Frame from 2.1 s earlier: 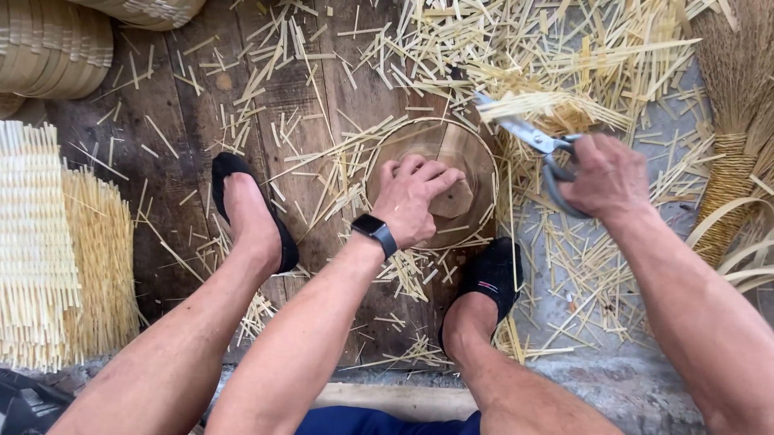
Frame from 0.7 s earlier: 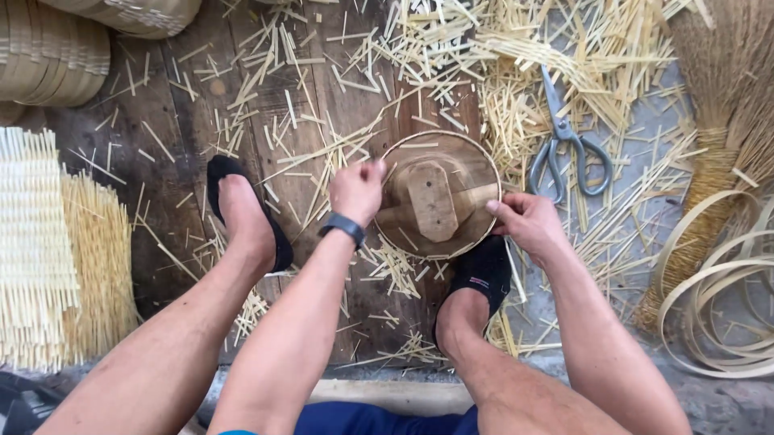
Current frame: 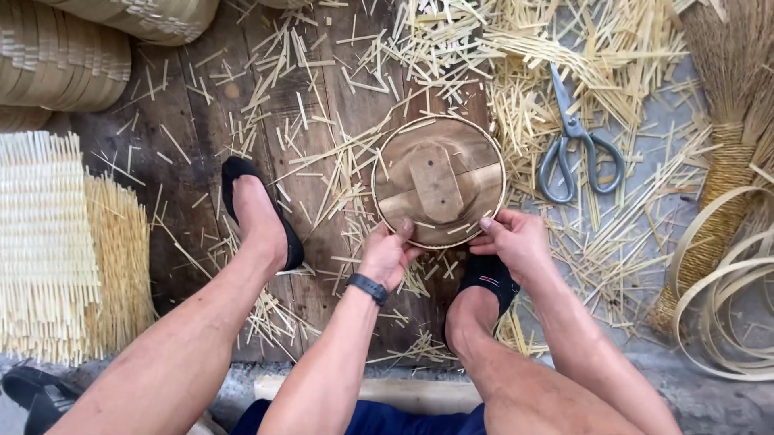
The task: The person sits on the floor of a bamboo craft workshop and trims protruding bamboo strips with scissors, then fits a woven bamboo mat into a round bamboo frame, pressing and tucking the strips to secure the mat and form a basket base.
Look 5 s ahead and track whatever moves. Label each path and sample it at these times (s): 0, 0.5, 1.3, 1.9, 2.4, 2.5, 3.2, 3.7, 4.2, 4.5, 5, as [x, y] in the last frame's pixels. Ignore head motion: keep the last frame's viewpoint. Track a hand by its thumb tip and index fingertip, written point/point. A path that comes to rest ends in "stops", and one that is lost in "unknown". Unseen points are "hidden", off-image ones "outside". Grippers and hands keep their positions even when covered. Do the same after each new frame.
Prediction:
round wooden mold with handle: [438, 182] [470, 201] [513, 215] [496, 236] [498, 247] [498, 250] [425, 171] [425, 171] hidden hidden hidden
round woven bamboo basket: [438, 182] [462, 181] [372, 152] [381, 152] outside outside outside stops
woven bamboo mat: [42, 239] [42, 239] [42, 239] [42, 239] [42, 239] [42, 239] [42, 239] outside [420, 179] [421, 181] [419, 156]
left hand: [409, 219]/[411, 212] [425, 220]/[419, 184] [313, 128]/[334, 142] [329, 202]/[347, 189] outside outside [183, 162]/[89, 126] outside [408, 268]/[412, 232] [359, 193]/[353, 176] [355, 177]/[339, 159]
right hand: [482, 215]/[476, 216] [467, 202]/[498, 174] [571, 222]/[535, 193] [537, 241]/[513, 223] [546, 246]/[520, 230] [545, 247]/[521, 228] [551, 173]/[503, 178] [506, 194]/[504, 183] [477, 184]/[481, 164] [480, 182]/[487, 162] [769, 173]/outside

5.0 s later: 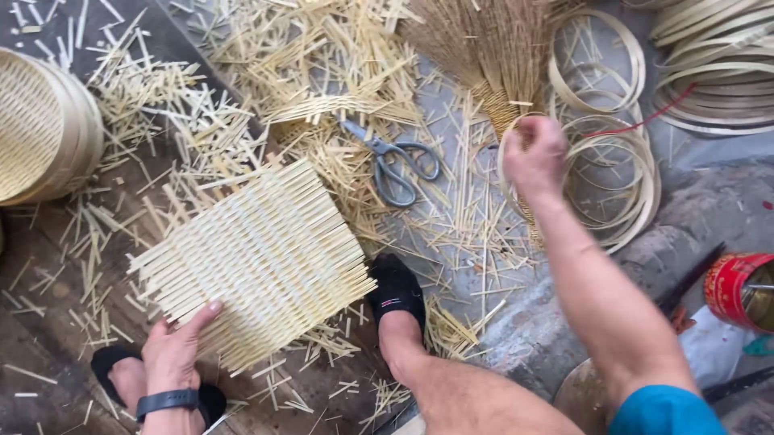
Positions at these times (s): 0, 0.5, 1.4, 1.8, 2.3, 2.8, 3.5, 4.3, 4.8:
thin bamboo hoop: [601, 193] [633, 196] outside outside [101, 310] [234, 299] [278, 247] stops
left hand: [218, 307]/[197, 296] [194, 301]/[110, 317] [203, 421]/[225, 359] [100, 340]/[217, 398] [22, 341]/[79, 336] [112, 269]/[142, 289] [204, 266]/[205, 265] [237, 279]/[229, 277] [230, 267]/[231, 283]
right hand: [511, 134]/[523, 127] [582, 237]/[585, 230] [285, 404]/[233, 376] [253, 382]/[243, 378] [268, 149]/[250, 210] [287, 158]/[266, 154] [336, 194]/[328, 169] [327, 201]/[333, 192] [326, 201]/[336, 190]

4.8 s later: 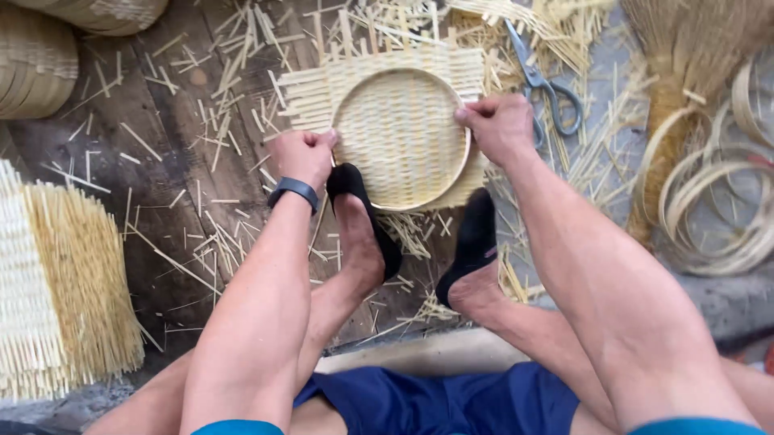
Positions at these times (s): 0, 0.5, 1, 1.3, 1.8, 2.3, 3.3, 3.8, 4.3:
grey metal scissors: [533, 80] [533, 80] [533, 80] [533, 80] [533, 80] [533, 80] [549, 189] [546, 172] [527, 160]
round wooden mold with handle: hidden hidden hidden hidden hidden hidden [410, 130] [415, 130] [422, 119]
woven bamboo mat: [389, 127] [389, 127] [423, 117] [415, 129] [402, 138] [432, 114] [425, 122] [429, 123] [444, 106]
thin bamboo hoop: [400, 139] [405, 140] [422, 134] [415, 146] [406, 150] [423, 112] [407, 134] [412, 133] [423, 128]
left hand: [339, 138]/[332, 154] [360, 97]/[342, 76] [394, 78]/[402, 75] [395, 84]/[399, 85] [388, 71]/[375, 98] [426, 92]/[403, 56] [413, 152]/[404, 101] [417, 164]/[409, 90] [450, 166]/[485, 145]
right hand: [458, 114]/[468, 108] [388, 191]/[397, 126] [391, 207]/[376, 159] [395, 198]/[383, 165] [412, 76]/[410, 86] [649, 106]/[654, 113] [541, 205]/[540, 202] [565, 188]/[560, 187] [557, 129]/[555, 124]

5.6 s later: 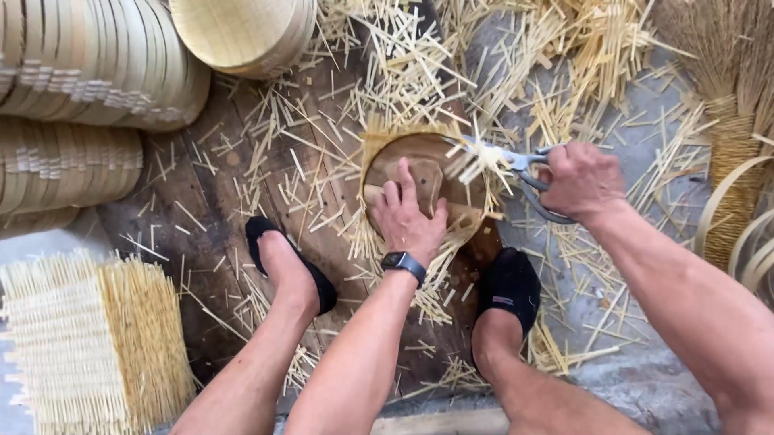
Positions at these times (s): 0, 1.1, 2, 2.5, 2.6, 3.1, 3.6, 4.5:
grey metal scissors: [518, 161] [520, 152] [502, 161] [494, 161] [516, 156] [516, 157] [493, 165] [553, 115]
round wooden mold with handle: [426, 187] [425, 198] [439, 207] [431, 210] [430, 204] [428, 203] [432, 211] [432, 213]
woven bamboo mat: [426, 191] [421, 197] [434, 204] [427, 209] [427, 204] [426, 203] [432, 211] [432, 213]
thin bamboo hoop: [426, 191] [425, 198] [437, 208] [427, 211] [428, 205] [426, 203] [432, 211] [432, 213]
left hand: [439, 204]/[395, 160] [405, 228]/[440, 174] [449, 255]/[451, 225] [442, 248]/[437, 237] [446, 235]/[440, 211] [421, 235]/[420, 178] [407, 234]/[447, 197] [450, 243]/[439, 202]
right hand: [546, 172]/[560, 166] [554, 147]/[569, 155] [537, 157]/[552, 148] [523, 156]/[547, 162] [550, 154]/[571, 161] [529, 168]/[564, 153] [522, 176]/[539, 148] [543, 147]/[589, 139]

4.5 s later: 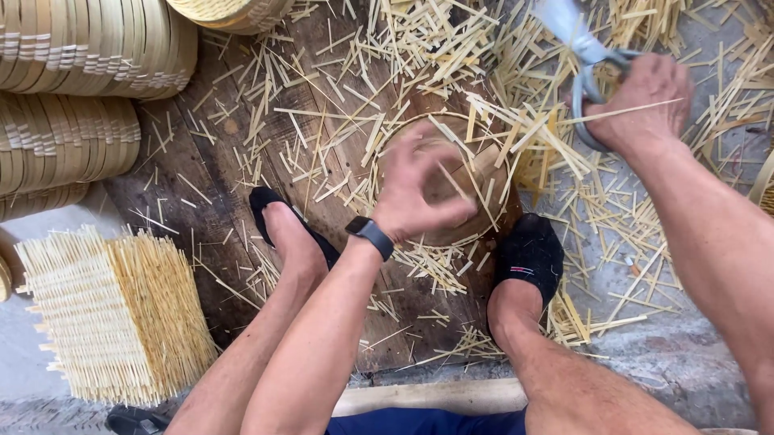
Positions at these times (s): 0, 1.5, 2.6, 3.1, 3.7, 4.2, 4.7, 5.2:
grey metal scissors: [589, 51] [610, 114] stops
round wooden mold with handle: [445, 179] [503, 189] [497, 179] [525, 184] [632, 158] [509, 205] [485, 196] [463, 178]
woven bamboo mat: [445, 179] [490, 201] [484, 193] [481, 178] [370, 164] [288, 47] outside outside
thin bamboo hoop: [445, 179] [490, 201] [483, 194] [480, 179] [369, 165] [285, 47] outside outside
left hand: [465, 212]/[453, 166] [424, 158]/[419, 164] [443, 223]/[432, 210] [450, 201]/[468, 156] [354, 206]/[333, 187] [324, 140]/[335, 122] [233, 43]/[249, 18] [207, 168]/[114, 132]
right hand: [574, 99]/[631, 86] [565, 174]/[574, 169] [552, 191]/[553, 193] [499, 217]/[540, 178] [655, 194]/[642, 157] [549, 223]/[517, 203] [557, 223]/[521, 211] [496, 212]/[481, 202]

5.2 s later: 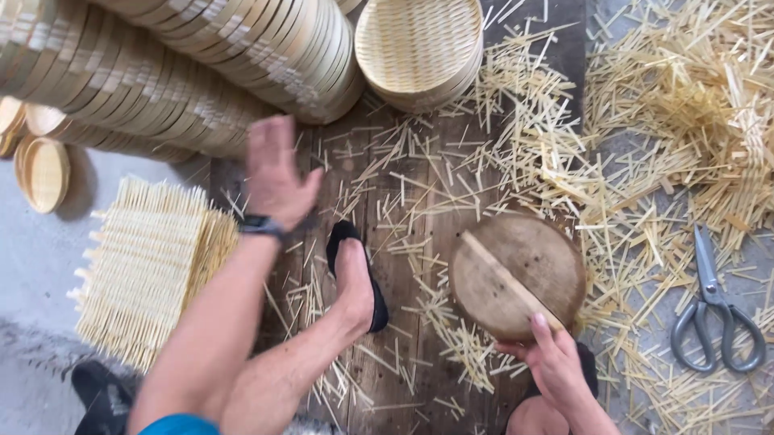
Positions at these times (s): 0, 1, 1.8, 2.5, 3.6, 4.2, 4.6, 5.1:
round wooden mold with handle: [516, 277] [539, 240] hidden hidden hidden hidden hidden hidden
woven bamboo mat: [139, 266] [191, 215] [502, 242] [492, 243] [513, 252] stops
thin bamboo hoop: hidden hidden hidden outside [770, 290] [589, 243] [516, 233] [511, 240]
left hand: [318, 173]/[276, 115] [187, 264]/[194, 250] [432, 245]/[428, 234] [434, 242]/[427, 217] [576, 254]/[624, 233] [454, 234]/[480, 243] [447, 226]/[443, 214] [448, 236]/[445, 229]
right hand: [544, 317]/[526, 302] [547, 309]/[537, 319] [569, 276]/[568, 269] [670, 290]/[680, 284] outside [695, 275]/[658, 281] [578, 255]/[586, 243] [580, 249]/[585, 239]

